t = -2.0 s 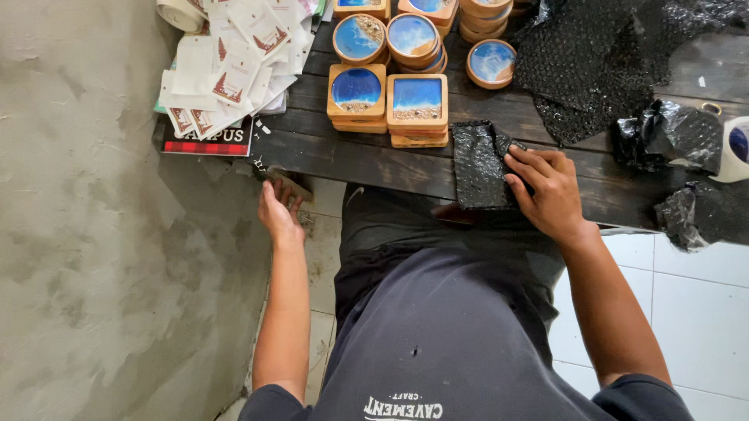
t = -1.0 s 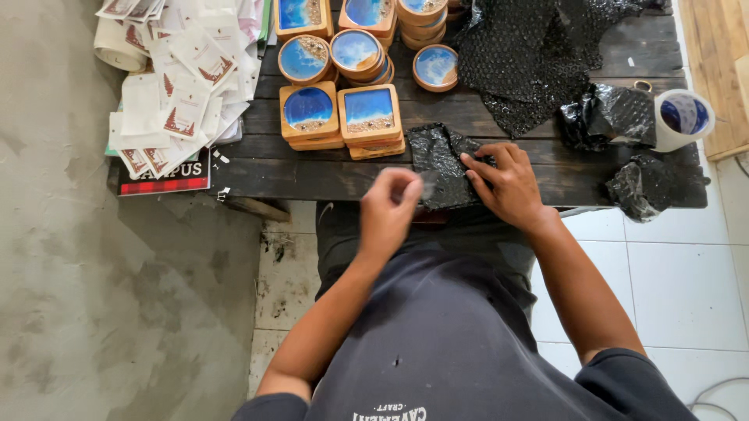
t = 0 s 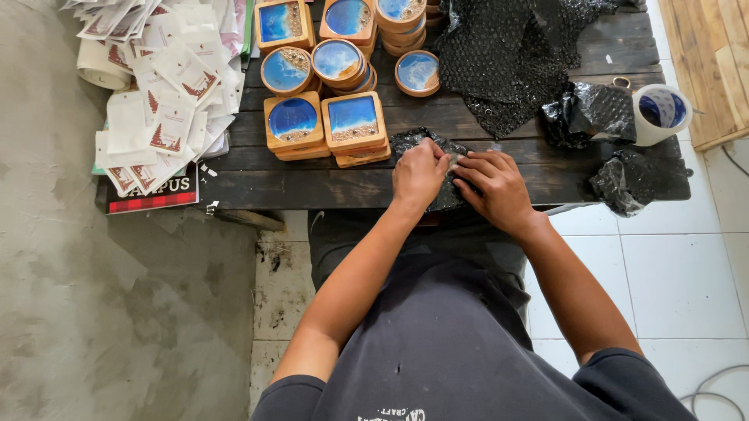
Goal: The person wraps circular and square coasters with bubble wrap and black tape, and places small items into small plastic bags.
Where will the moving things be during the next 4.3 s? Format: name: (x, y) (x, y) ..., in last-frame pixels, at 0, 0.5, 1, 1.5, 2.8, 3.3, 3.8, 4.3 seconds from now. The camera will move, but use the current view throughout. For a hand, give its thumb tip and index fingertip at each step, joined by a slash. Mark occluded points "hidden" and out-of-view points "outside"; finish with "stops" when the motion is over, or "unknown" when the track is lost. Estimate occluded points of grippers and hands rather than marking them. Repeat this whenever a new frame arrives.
left hand: (446, 158)/(437, 162) (448, 159)/(438, 155) (446, 164)/(445, 157) (446, 172)/(444, 149) (447, 190)/(437, 152) (230, 243)/(232, 238) (193, 232)/(192, 229) (199, 213)/(195, 212)
right hand: (455, 179)/(456, 172) (457, 179)/(455, 159) (456, 180)/(454, 160) (456, 180)/(447, 164) (452, 187)/(442, 166) stops

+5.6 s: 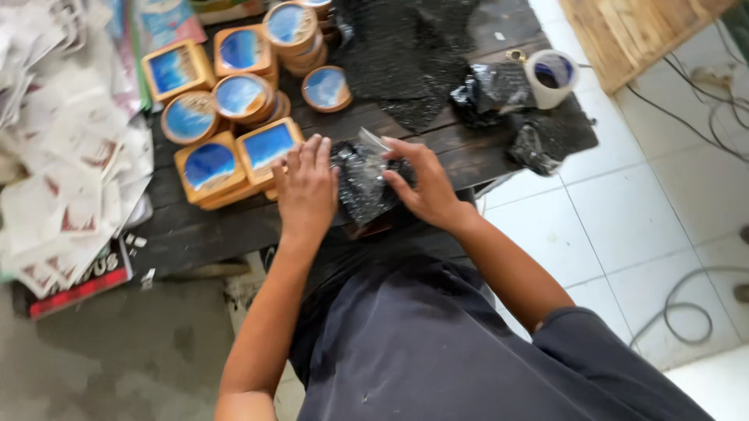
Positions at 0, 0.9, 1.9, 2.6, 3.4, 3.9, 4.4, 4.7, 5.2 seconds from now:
short clear tape piece: (373, 143) (348, 122) (348, 118) (358, 112) (356, 150) (351, 157) hidden hidden hidden
left hand: (335, 171)/(327, 141) (339, 141)/(332, 128) (339, 164)/(330, 150) (361, 175)/(345, 158) (356, 175)/(349, 159) (355, 175)/(345, 157) (354, 168)/(348, 164) (353, 163)/(349, 150) (356, 163)/(351, 142)
right hand: (386, 171)/(388, 139) (361, 169)/(360, 122) (365, 169)/(361, 123) (364, 167)/(369, 116) (359, 147)/(369, 148) (356, 155)/(373, 155) (359, 155)/(368, 123) (361, 147)/(362, 134) (360, 148)/(362, 135)

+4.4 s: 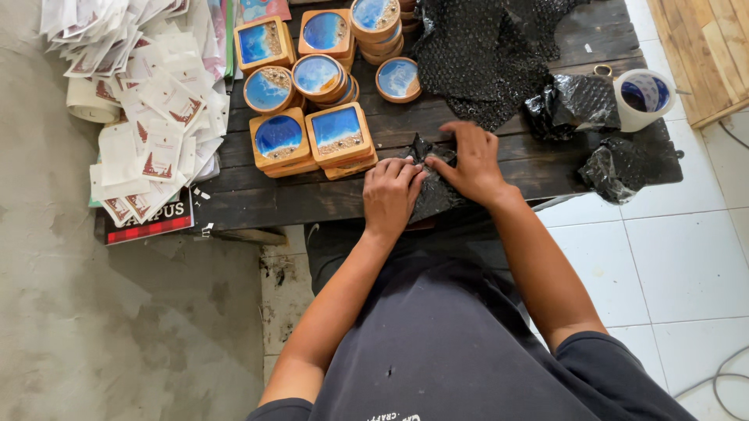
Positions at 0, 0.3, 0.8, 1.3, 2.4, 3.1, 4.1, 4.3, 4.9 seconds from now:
black bubble-wrapped package: (432, 182) (432, 181) (431, 183) (431, 181) (423, 183) (424, 186) (432, 186) (446, 190) (456, 171)
wide clear tape piece: hidden hidden hidden hidden hidden hidden (153, 276) (176, 262) (426, 218)
left hand: (425, 174)/(419, 170) (425, 170)/(424, 157) (426, 170)/(426, 150) (423, 182)/(420, 153) (190, 240)/(201, 238) (167, 244)/(124, 263) (164, 261)/(161, 266) (189, 257)/(179, 261) (423, 213)/(420, 208)
right hand: (430, 163)/(445, 133) (433, 156)/(436, 144) (432, 157)/(437, 144) (432, 158)/(437, 145) (436, 157)/(437, 145) (437, 159)/(437, 146) (444, 160)/(445, 148) (461, 163)/(463, 150) (440, 209)/(438, 200)

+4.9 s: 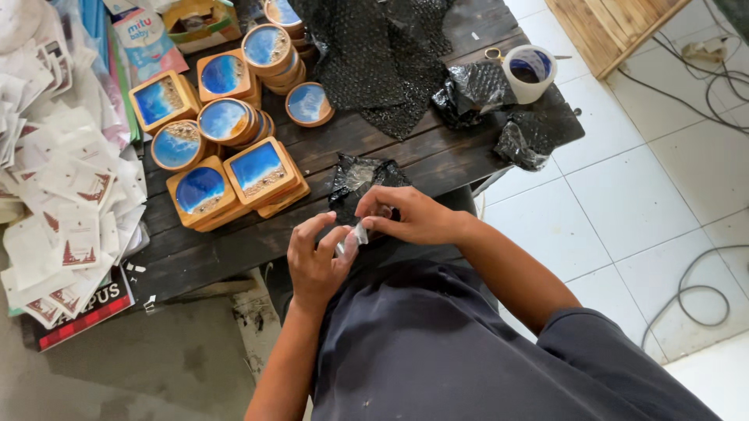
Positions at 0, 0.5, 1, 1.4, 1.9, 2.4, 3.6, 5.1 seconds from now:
wide clear tape piece: (353, 237) (356, 229) (364, 209) (402, 126) (401, 150) (379, 145) (370, 139) (359, 174)
left hand: (350, 232)/(345, 228) (345, 225)/(330, 230) (344, 232)/(329, 218) (356, 249)/(354, 206) (351, 223)/(354, 212) (358, 195)/(349, 181) (347, 197)/(349, 192) (346, 196)/(346, 191)
right hand: (364, 224)/(360, 216) (368, 216)/(366, 214) (381, 189)/(382, 181) (430, 147)/(443, 126) (379, 225)/(382, 188) (360, 205)/(369, 173) (381, 157)/(388, 124) (357, 194)/(339, 150)

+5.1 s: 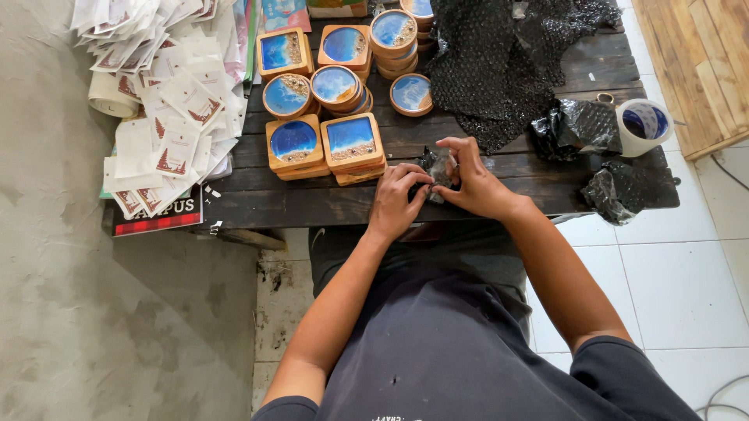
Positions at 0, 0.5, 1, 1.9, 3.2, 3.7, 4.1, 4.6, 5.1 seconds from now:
left hand: (428, 187)/(431, 183) (430, 185)/(433, 181) (432, 186)/(430, 182) (430, 188)/(437, 175) (441, 200)/(442, 165) (441, 199)/(439, 163) (376, 224)/(375, 222) (202, 267)/(194, 262) (210, 229)/(214, 239)
right hand: (439, 189)/(440, 143) (438, 185)/(442, 139) (450, 163)/(450, 137) (453, 160)/(453, 138) (453, 158)/(450, 146) (458, 158)/(449, 156) (494, 164)/(487, 150) (486, 164)/(480, 155) (483, 167)/(475, 158)

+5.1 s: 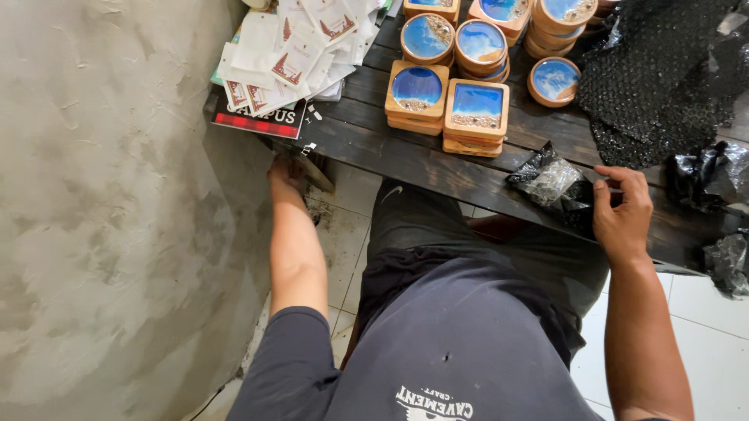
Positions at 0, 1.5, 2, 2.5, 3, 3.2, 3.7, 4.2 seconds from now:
long clear tape strip: hidden (275, 171) (454, 203) (488, 229) (510, 199) (502, 201) (554, 205) (664, 194)
left hand: (282, 149)/(283, 159) (267, 172)/(265, 168) (437, 196)/(433, 193) (474, 217)/(471, 213) (480, 232)/(473, 192) (510, 238)/(500, 210) (468, 200)/(464, 200) (478, 223)/(477, 216)
right hand: (601, 183)/(597, 171) (607, 180)/(610, 165) (485, 230)/(500, 197) (510, 225)/(510, 239) (551, 216)/(542, 233) (544, 219)/(537, 235) (602, 212)/(587, 232) (521, 235)/(606, 183)

